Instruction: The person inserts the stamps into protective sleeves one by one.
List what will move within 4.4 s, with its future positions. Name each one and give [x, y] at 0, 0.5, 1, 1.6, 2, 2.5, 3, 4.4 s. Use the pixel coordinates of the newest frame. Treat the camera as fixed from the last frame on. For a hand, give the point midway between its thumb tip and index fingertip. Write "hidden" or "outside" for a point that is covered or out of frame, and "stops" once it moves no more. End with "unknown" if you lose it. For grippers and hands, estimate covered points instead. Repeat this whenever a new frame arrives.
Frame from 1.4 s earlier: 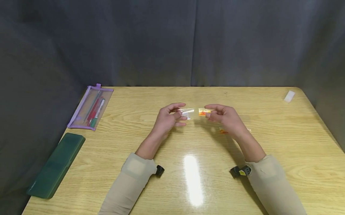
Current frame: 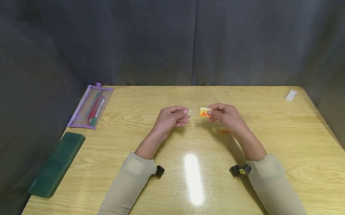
orange and yellow stamp: [205, 112] [205, 112] [205, 113] [204, 112] [204, 111] [204, 110] [205, 109] [201, 118]
clear plastic sleeve: [188, 113] [189, 113] [191, 114] [189, 114] [191, 112] [192, 114] [192, 114] [195, 116]
left hand: [188, 110] [188, 111] [189, 114] [189, 112] [190, 113] [191, 113] [191, 114] [192, 116]

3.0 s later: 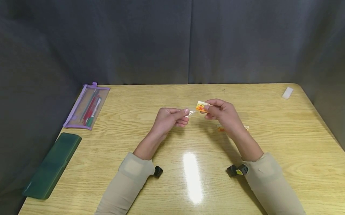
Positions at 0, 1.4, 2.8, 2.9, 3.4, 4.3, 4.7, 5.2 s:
orange and yellow stamp: [202, 107] [198, 117] [196, 115] [196, 115] [195, 115] [194, 116] [195, 116] [196, 114]
right hand: [203, 106] [200, 115] [199, 113] [199, 113] [199, 114] [198, 115] [198, 114] [201, 113]

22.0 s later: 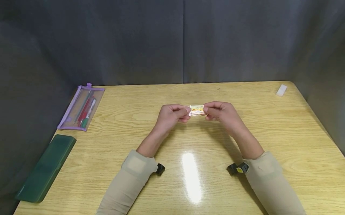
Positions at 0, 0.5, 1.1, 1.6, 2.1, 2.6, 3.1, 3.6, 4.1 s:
orange and yellow stamp: [197, 110] [197, 112] [196, 112] [195, 112] [196, 112] [195, 112] [199, 109] [209, 104] [207, 107]
clear plastic sleeve: [195, 110] [195, 112] [194, 113] [194, 112] [195, 112] [195, 112] [199, 109] [209, 104] [207, 107]
left hand: [190, 110] [191, 111] [191, 112] [191, 112] [192, 111] [191, 111] [194, 109] [202, 104] [200, 107]
right hand: [202, 108] [201, 110] [200, 112] [199, 112] [200, 111] [200, 111] [205, 109] [215, 104] [213, 106]

